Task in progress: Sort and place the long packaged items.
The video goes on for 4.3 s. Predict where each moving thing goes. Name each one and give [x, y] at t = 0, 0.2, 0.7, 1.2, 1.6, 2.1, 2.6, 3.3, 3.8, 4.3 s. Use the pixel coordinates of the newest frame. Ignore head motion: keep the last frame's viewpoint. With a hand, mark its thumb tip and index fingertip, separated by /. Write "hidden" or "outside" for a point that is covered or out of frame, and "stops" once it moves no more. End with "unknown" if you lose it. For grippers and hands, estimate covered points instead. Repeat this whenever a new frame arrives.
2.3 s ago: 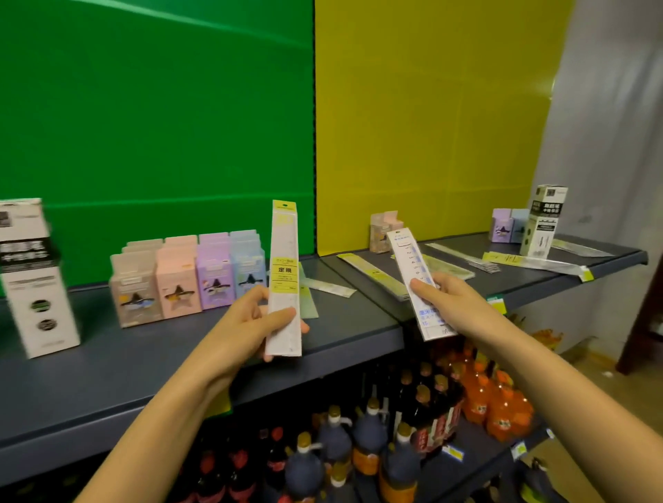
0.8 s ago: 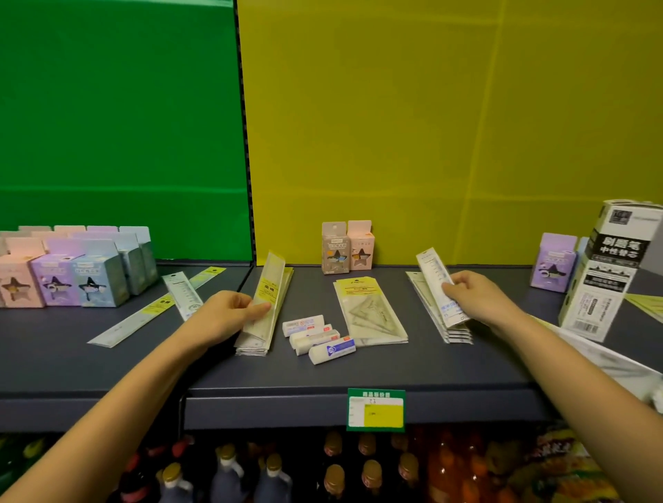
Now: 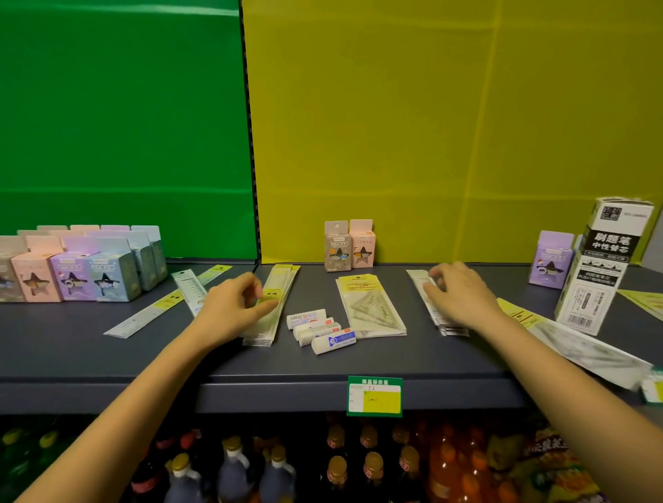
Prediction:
pair of white erasers in blue-printed sleeves: [310, 324] [310, 324] [314, 322] [320, 312] [283, 245] outside outside outside outside outside
pair of white erasers in blue-printed sleeves: [328, 337] [328, 337] [329, 344] [326, 343] [329, 298] [162, 279] outside outside outside outside
left hand: [280, 297]/[261, 299] [304, 313]/[310, 293] [313, 331]/[316, 316] [319, 323]/[317, 317] [289, 262]/[281, 259] outside outside outside outside outside
right hand: [424, 279]/[429, 271] [353, 310]/[343, 293] [319, 354]/[321, 333] [321, 360]/[335, 344] [319, 313]/[332, 304] [137, 297]/[168, 290] outside outside outside outside

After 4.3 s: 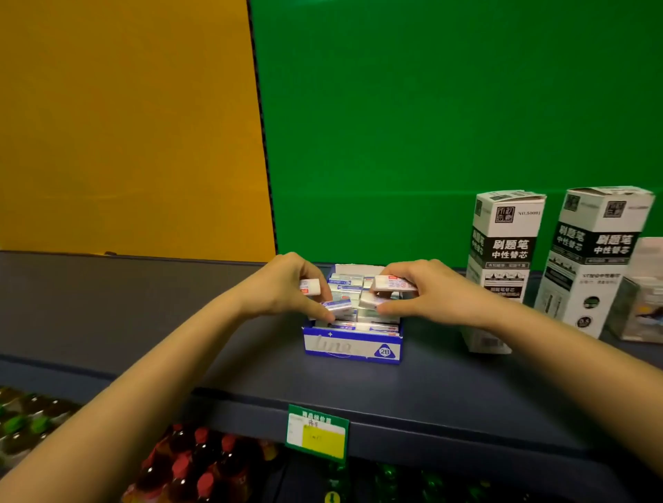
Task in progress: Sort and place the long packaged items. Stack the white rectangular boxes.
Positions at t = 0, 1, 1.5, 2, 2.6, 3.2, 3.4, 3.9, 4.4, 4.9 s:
pair of white erasers in blue-printed sleeves: [324, 298] [325, 306] [332, 306] [339, 320] [341, 323] [341, 326] [341, 325] hidden hidden hidden
pair of white erasers in blue-printed sleeves: [385, 291] [384, 305] [368, 320] [366, 326] [367, 327] [366, 328] [365, 328] hidden hidden hidden
tall white and black pen refill box: [500, 272] [500, 272] [500, 272] [500, 272] [500, 272] [500, 272] [500, 272] [500, 272] [500, 275] [517, 264]
tall white and black pen refill box: [590, 264] [590, 264] [590, 264] [590, 264] [590, 264] [590, 264] [590, 264] [590, 264] [586, 271] [639, 281]
left hand: [334, 316]/[331, 302] [342, 308]/[337, 305] [332, 301]/[350, 293] [334, 322]/[347, 311] [336, 316]/[344, 316] [334, 321]/[344, 318] [334, 321]/[344, 318] [399, 282]/[398, 247] [539, 311]/[474, 234] [541, 284]/[520, 249]
right hand: [372, 304]/[369, 288] [366, 308]/[375, 303] [367, 325]/[357, 310] [376, 330]/[366, 321] [374, 328]/[368, 318] [371, 325]/[367, 316] [366, 323]/[366, 321] [497, 304]/[481, 294] [579, 267]/[634, 205] [626, 245]/[642, 218]

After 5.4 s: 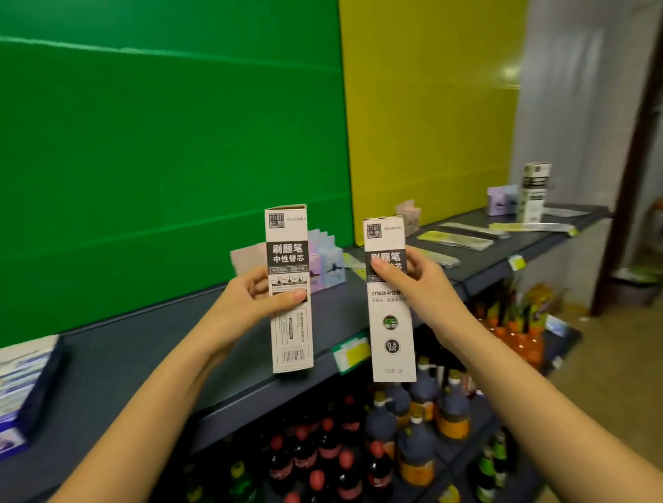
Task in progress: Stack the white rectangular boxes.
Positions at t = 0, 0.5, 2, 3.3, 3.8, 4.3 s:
tall white and black pen refill box: [289, 288] [487, 254] [520, 178] [503, 193] stops
tall white and black pen refill box: [390, 299] [610, 268] [573, 181] [539, 191] stops
small purple box with star window: [496, 201] [496, 201] [496, 201] [496, 201] [496, 201] [469, 173]
small blue box with star window: [512, 200] [512, 200] [512, 200] [512, 200] [512, 200] [520, 170]
left hand: [304, 303]/[300, 277] [514, 264]/[483, 245] [532, 183]/[513, 173] [506, 165]/[502, 183] unknown
right hand: [373, 261]/[372, 251] [605, 238]/[599, 224] [575, 169]/[569, 160] [550, 165]/[534, 173] unknown

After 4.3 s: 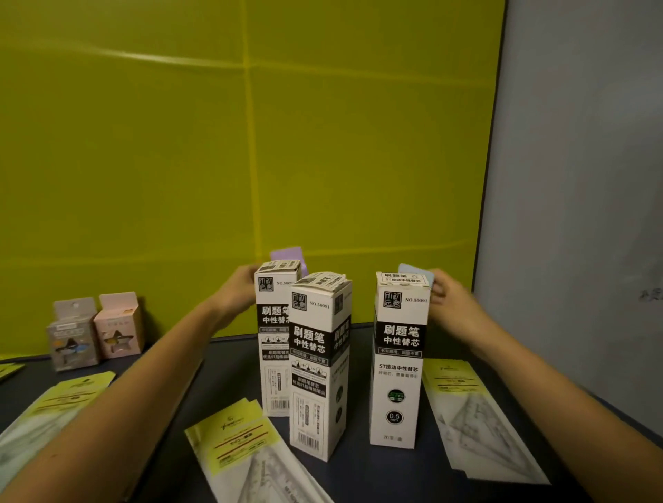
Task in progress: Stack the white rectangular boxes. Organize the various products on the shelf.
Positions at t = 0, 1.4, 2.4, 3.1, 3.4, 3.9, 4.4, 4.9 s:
small purple box with star window: [289, 259] hidden outside outside outside stops
small blue box with star window: [416, 276] outside outside outside outside outside stops
right hand: [405, 302]/[405, 278] outside outside outside outside outside outside outside

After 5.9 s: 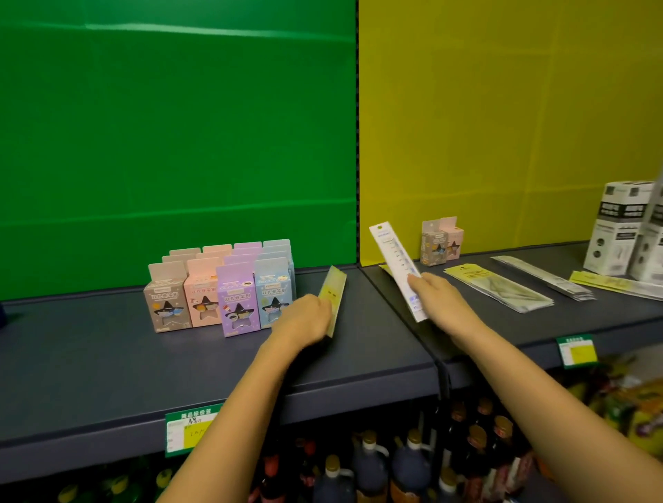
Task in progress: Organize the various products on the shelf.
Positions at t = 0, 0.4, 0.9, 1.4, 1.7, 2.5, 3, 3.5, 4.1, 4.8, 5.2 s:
long packaged ruler with yellow label: [330, 300] [391, 276] [427, 283] [433, 292] [428, 292] stops
short ruler in white packet: [400, 271] [483, 261] [556, 254] [542, 270] stops
bunch of set square packets with yellow tops: [620, 285] [620, 285] [620, 285] [620, 285] [620, 285] [620, 285] [620, 285] [620, 285] [620, 285] [626, 294] [609, 295]
left hand: [319, 302]/[314, 313] [395, 297]/[392, 304] [435, 297]/[435, 309] [439, 300]/[427, 309] [431, 293]/[412, 300] [425, 282]/[403, 276] [433, 275]/[422, 275] [452, 273]/[443, 264] [586, 279]/[582, 286] outside/[621, 268] outside/[608, 263]
right hand: [410, 271]/[402, 281] [497, 265]/[486, 276] [573, 255]/[561, 268] [565, 265]/[554, 268] [562, 258]/[555, 260] [422, 273]/[409, 284] [430, 267]/[409, 279] [460, 278]/[444, 268] outside/[654, 272] outside outside

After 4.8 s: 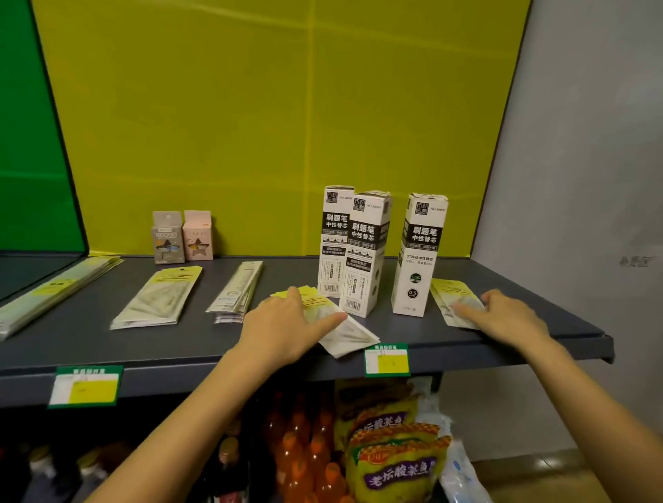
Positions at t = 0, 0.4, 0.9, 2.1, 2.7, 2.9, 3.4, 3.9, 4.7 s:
bunch of set square packets with yellow tops: [326, 322] [326, 321] [303, 319] [295, 317] [256, 260] [179, 240] [152, 274] [158, 294] [171, 299]
bunch of set square packets with yellow tops: [459, 303] [462, 302] [466, 301] [474, 293] [490, 246] [515, 198] [265, 211] [158, 264] [136, 286]
left hand: [343, 310]/[294, 290] [369, 324]/[299, 282] [336, 324]/[280, 272] [309, 317]/[282, 291] [255, 264]/[248, 251] [175, 250]/[180, 243] [137, 283]/[142, 278] [142, 275]/[154, 278] [136, 261]/[162, 270]
right hand: [451, 301]/[480, 302] [441, 310]/[476, 294] [445, 310]/[475, 301] [454, 309]/[474, 298] [484, 252]/[495, 246] [509, 210]/[509, 208] [305, 225]/[288, 210] [191, 267]/[203, 259] [175, 283]/[195, 282]

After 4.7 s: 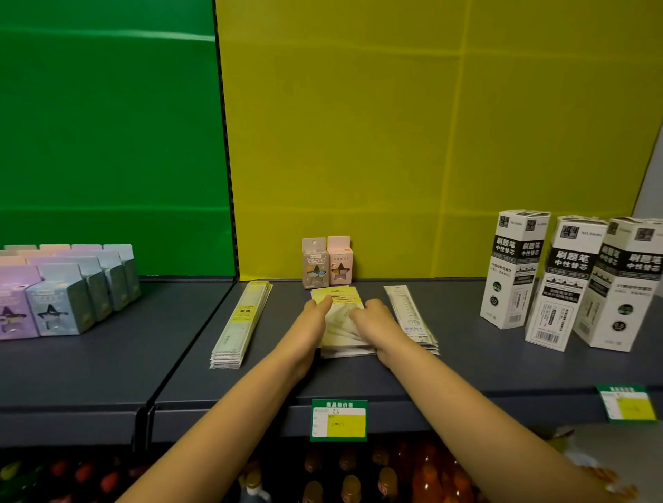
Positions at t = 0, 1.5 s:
left hand: [332, 292]/[331, 297] [330, 305]/[325, 299]
right hand: [353, 311]/[360, 309] [367, 292]/[351, 298]

